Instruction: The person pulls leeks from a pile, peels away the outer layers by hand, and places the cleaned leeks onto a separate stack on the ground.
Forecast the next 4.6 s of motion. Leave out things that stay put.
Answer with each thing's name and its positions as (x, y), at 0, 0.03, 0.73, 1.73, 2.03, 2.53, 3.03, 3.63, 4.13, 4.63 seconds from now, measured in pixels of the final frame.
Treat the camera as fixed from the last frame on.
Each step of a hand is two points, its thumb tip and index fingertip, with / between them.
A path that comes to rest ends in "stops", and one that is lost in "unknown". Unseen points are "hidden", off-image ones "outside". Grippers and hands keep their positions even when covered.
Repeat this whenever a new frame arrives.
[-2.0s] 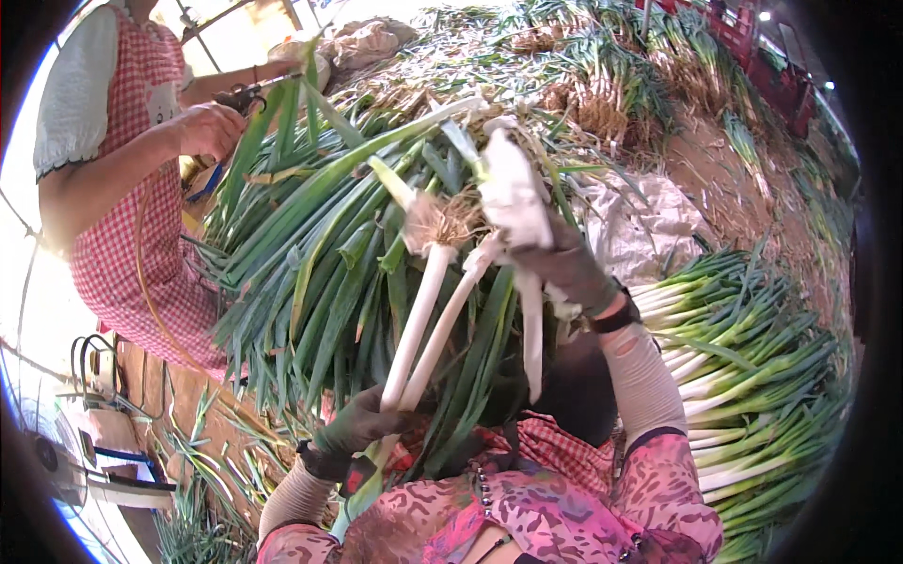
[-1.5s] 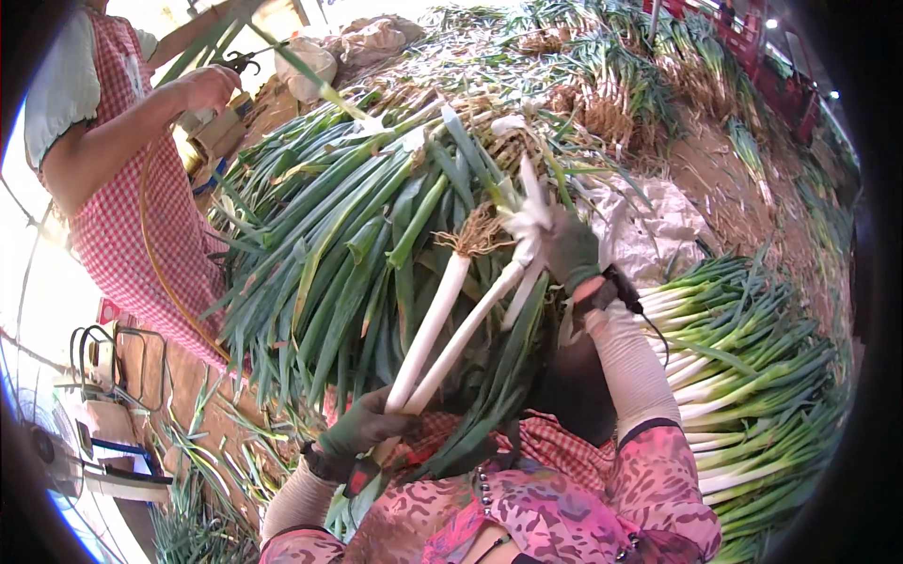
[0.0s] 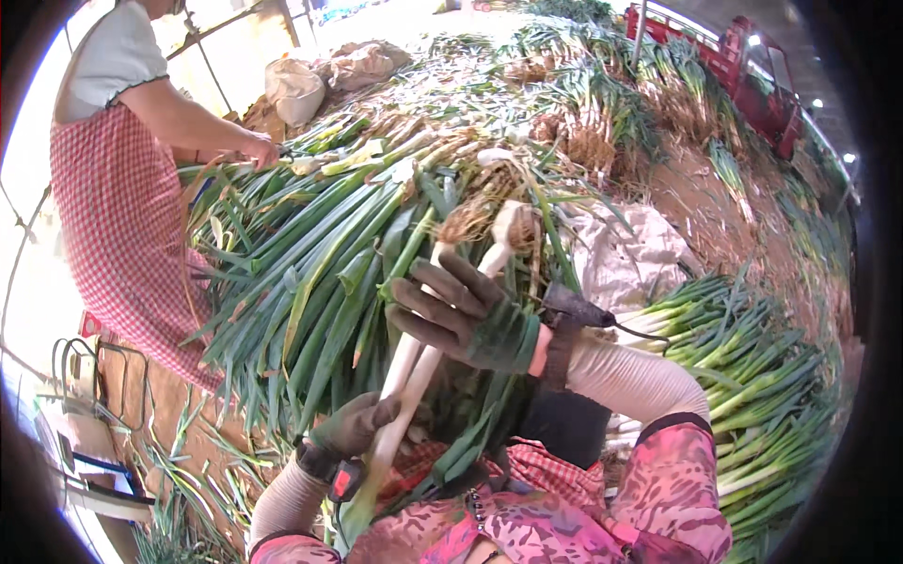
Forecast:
pair of leeks: (405, 395) (406, 396) (688, 243) (717, 432) (718, 405) hidden hidden hidden hidden hidden
leek with dry brown skin: hidden hidden (535, 317) (535, 317) (532, 308) (476, 323) (477, 307) (311, 196) (280, 162) (269, 186)
pair of leeks: hidden hidden hidden hidden hidden hidden hidden (490, 235) (471, 226) (426, 195)
left hand: (400, 401)/(415, 419) (406, 398)/(426, 422) (325, 321)/(348, 309) (486, 367)/(483, 359) (510, 375)/(510, 365) (432, 419)/(441, 397) (454, 418)/(451, 386) (294, 302)/(292, 255) (241, 242)/(242, 208) (231, 277)/(230, 243)
right hand: (438, 335)/(396, 307) (436, 330)/(394, 306) (796, 277)/(799, 256) (676, 440)/(698, 449) (686, 402)/(713, 401) (488, 296)/(465, 295) (480, 332)/(465, 301) (495, 270)/(525, 236) (489, 251)/(482, 220) (436, 203)/(431, 189)

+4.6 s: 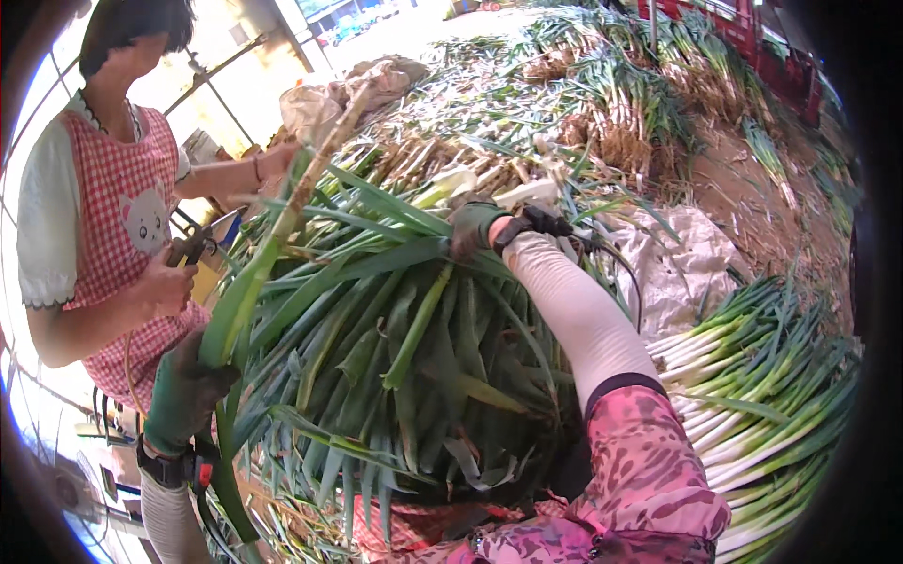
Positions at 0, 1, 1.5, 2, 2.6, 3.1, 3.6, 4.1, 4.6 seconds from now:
leek with dry brown skin: (262, 264) (303, 312) (303, 312) (303, 312) hidden hidden hidden hidden hidden
pair of leeks: (449, 240) (521, 443) (526, 474) (489, 491) (489, 464) (446, 468) (453, 505) (459, 513) (482, 534)
left hand: (230, 377)/(226, 339) (492, 468)/(503, 462) (518, 471)/(528, 492) (471, 542)/(498, 492) (439, 451)/(457, 447) (453, 509)/(465, 468) (444, 558)/(466, 527) (449, 556)/(473, 525) outside/(493, 545)
right hand: (460, 248)/(454, 230) (520, 475)/(507, 467) (492, 523)/(489, 504) (555, 500)/(520, 498) (547, 443)/(549, 426) (503, 468)/(507, 438) (586, 285)/(580, 270) (589, 367)/(587, 347) (661, 309)/(659, 276)

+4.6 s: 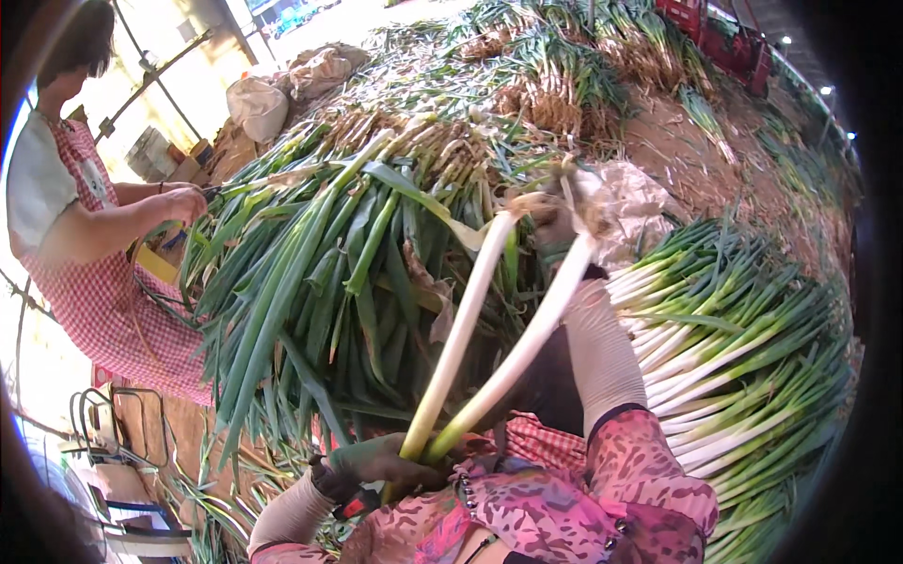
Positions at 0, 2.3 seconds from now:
pair of leeks: (435, 430) (740, 365)
left hand: (437, 481)/(455, 452) (317, 246)/(313, 235)
right hand: (537, 204)/(531, 181) (730, 375)/(751, 381)

